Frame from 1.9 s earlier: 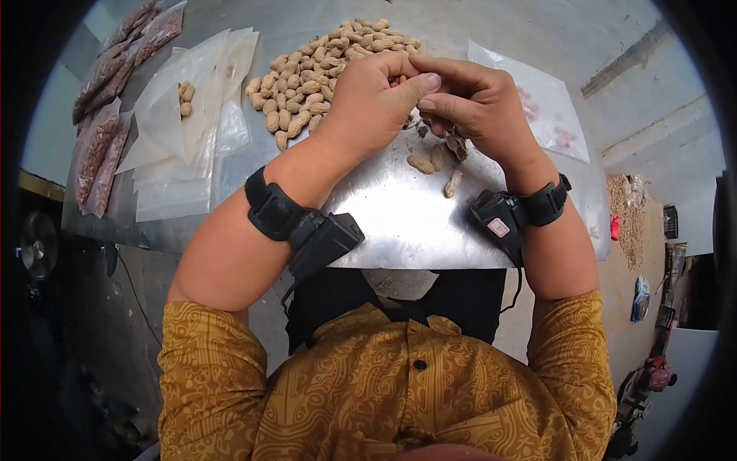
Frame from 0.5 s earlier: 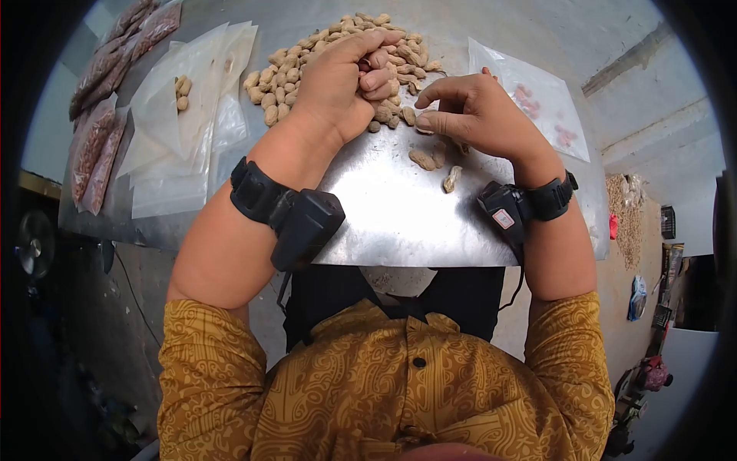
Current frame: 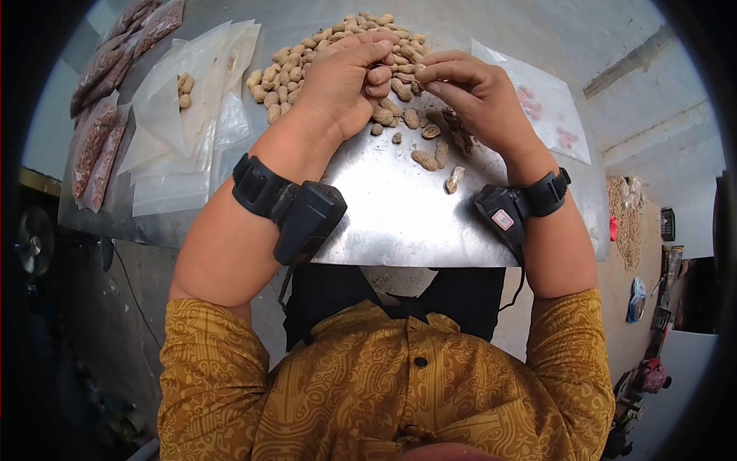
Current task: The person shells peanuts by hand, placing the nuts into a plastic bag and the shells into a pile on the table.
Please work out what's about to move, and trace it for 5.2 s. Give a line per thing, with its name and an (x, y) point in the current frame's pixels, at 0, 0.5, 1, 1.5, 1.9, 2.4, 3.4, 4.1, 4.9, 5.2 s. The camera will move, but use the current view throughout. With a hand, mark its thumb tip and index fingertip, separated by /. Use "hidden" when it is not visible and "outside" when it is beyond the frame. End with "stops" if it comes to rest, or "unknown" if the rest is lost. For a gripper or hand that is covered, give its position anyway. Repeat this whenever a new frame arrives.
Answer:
clear plastic bag with a few kernels: (539, 104) (539, 104) (539, 104) (539, 104) (539, 104) (539, 104) (582, 118) (587, 125) (558, 102) (558, 102)
handful of red peanut kernels: (391, 68) (409, 72) (415, 81) (405, 64) (402, 90) (403, 94) (479, 68) (494, 84) hidden hidden
tan peanut pod: (419, 71) (443, 63) (439, 72) (434, 60) (417, 63) (442, 80) hidden hidden hidden hidden
left hand: (391, 40)/(398, 41) (443, 83)/(441, 66) (435, 88)/(432, 86) (430, 63)/(435, 72) (406, 57)/(414, 70) (419, 64)/(431, 75) (476, 37)/(486, 53) outside/(419, 1) (349, 16)/(374, 11) (408, 40)/(409, 28)
right hand: (431, 94)/(419, 74) (452, 63)/(443, 52) (441, 71)/(434, 70) (454, 60)/(440, 54) (433, 85)/(419, 63) (452, 87)/(445, 66) (521, 72)/(520, 45) (514, 79)/(511, 51) (421, 65)/(408, 55) (443, 52)/(438, 39)

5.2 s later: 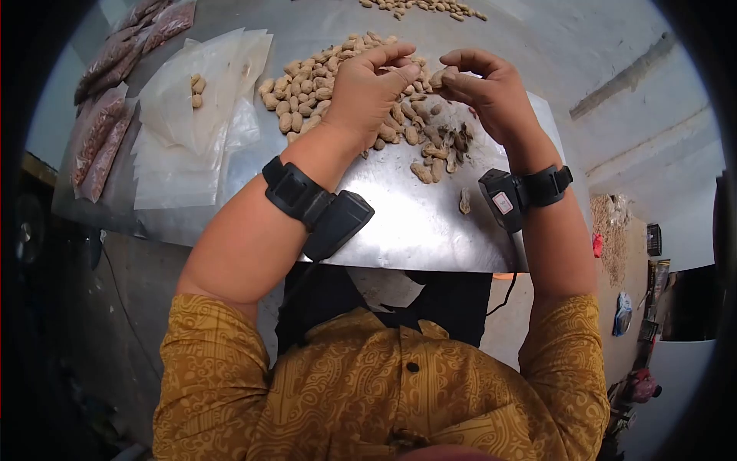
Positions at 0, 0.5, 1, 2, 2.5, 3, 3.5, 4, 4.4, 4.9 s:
tan peanut pod: (442, 77) (449, 105) (446, 97) (462, 95) hidden hidden hidden hidden hidden hidden
tan peanut pod: hidden hidden hidden hidden (411, 112) (446, 82) (443, 93) (448, 97) (442, 88) (447, 93)
left hand: (416, 65)/(417, 53) (448, 98)/(440, 107) (445, 84)/(446, 100) (408, 74)/(427, 79) (388, 53)/(402, 54) (441, 87)/(440, 79) (448, 98)/(444, 92) (448, 93)/(446, 99) (442, 85)/(439, 86) (441, 84)/(441, 84)
right hand: (445, 77)/(441, 65) (451, 106)/(447, 83) (451, 102)/(447, 74) (463, 112)/(454, 80) (423, 110)/(416, 100) (458, 92)/(455, 73) (451, 101)/(447, 80) (449, 105)/(437, 83) (451, 95)/(445, 81) (461, 90)/(455, 81)

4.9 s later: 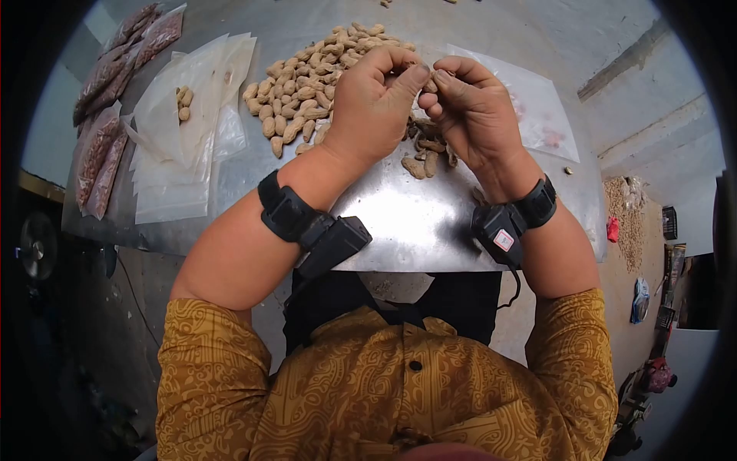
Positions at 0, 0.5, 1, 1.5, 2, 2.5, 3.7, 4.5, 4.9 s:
handful of red peanut kernels: hidden hidden hidden (393, 92) (386, 93) (394, 97) (411, 117) (416, 126) (420, 130)
left hand: (420, 70)/(422, 70) (438, 81)/(438, 74) (417, 70)/(429, 66) (394, 60)/(419, 74) (360, 45)/(410, 63) (355, 50)/(413, 62) (376, 56)/(442, 68) (394, 66)/(457, 78) (402, 67)/(463, 88)
right hand: (444, 74)/(437, 65) (449, 68)/(444, 62) (445, 76)/(442, 60) (444, 85)/(444, 68) (454, 87)/(448, 65) (439, 98)/(431, 83) (426, 114)/(405, 94) (433, 125)/(424, 105) (436, 123)/(433, 106)

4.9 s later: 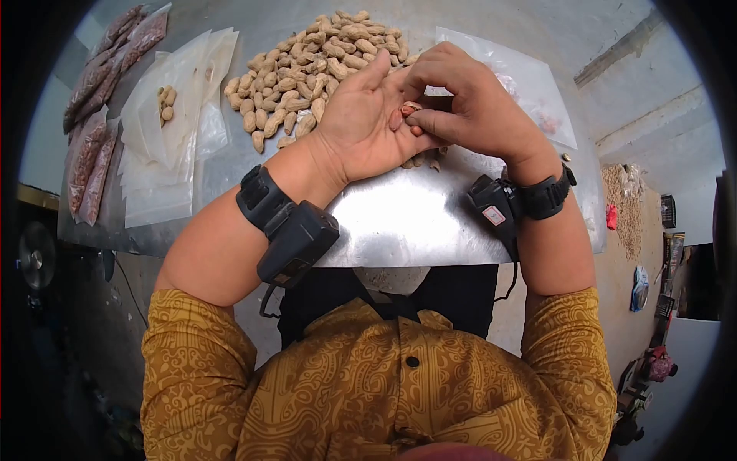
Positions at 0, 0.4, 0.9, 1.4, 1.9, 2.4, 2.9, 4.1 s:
pile of empty peanut shells: (424, 159) (424, 159) (424, 159) (424, 159) (424, 159) (424, 159) (424, 159) (444, 144)
handful of red peanut kernels: (404, 118) (390, 107) (389, 107) (387, 105) (386, 105) hidden hidden hidden
left hand: (383, 52)/(449, 71) (361, 49)/(423, 58) (370, 49)/(428, 62) (367, 50)/(425, 60) (370, 45)/(418, 55) (329, 24)/(358, 32) (322, 17)/(353, 27) (272, 12)/(300, 15)
right hand: (422, 109)/(417, 91) (423, 93)/(421, 82) (428, 85)/(424, 76) (424, 87)/(418, 77) (426, 89)/(420, 79) (481, 116)/(467, 113) (573, 165)/(564, 162) (421, 197)/(408, 164)

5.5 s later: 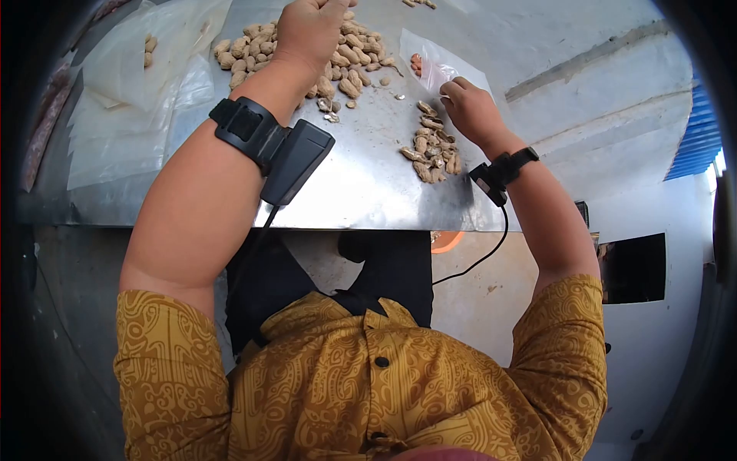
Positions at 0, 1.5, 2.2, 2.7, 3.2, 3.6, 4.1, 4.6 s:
small peanut shell scraps: (329, 111) (329, 111) (329, 111) (329, 111) (329, 111) (329, 111) (355, 119) (458, 142)
left hand: outside/(351, 14) (354, 6)/(363, 16) (349, 2)/(357, 8) outside/(356, 3) outside outside stops
right hand: (449, 98)/(447, 95) (531, 172)/(532, 159) (534, 169)/(533, 165) (542, 163)/(542, 164) (420, 107)/(414, 97) (364, 110)/(357, 104) (366, 121)/(366, 115) (466, 146)/(462, 139)

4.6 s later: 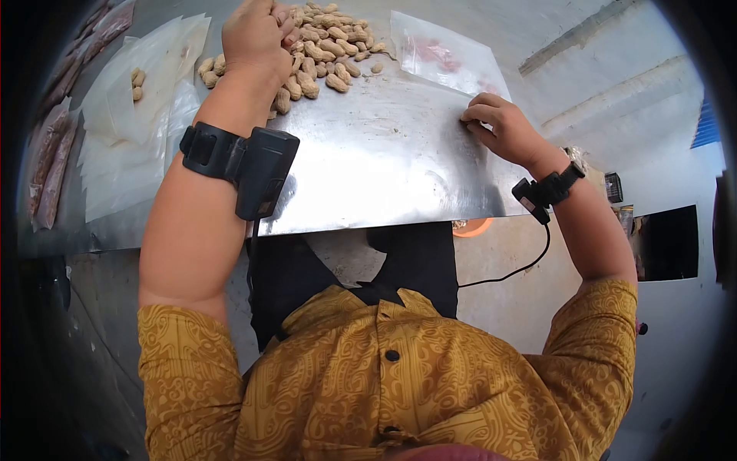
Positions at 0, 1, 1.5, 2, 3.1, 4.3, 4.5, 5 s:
small peanut shell scraps: (465, 122) (544, 142) hidden hidden hidden hidden hidden hidden
left hand: outside outside outside (256, 16)/(283, 6) (283, 2)/(305, 2) (401, 79)/(392, 77) (400, 80)/(392, 79) (404, 70)/(391, 77)
right hand: (473, 126)/(467, 119) (545, 150)/(539, 145) (529, 89)/(522, 87) (371, 36)/(358, 22) (343, 62)/(334, 54) (412, 61)/(402, 61) (409, 63)/(402, 68) (420, 52)/(402, 52)

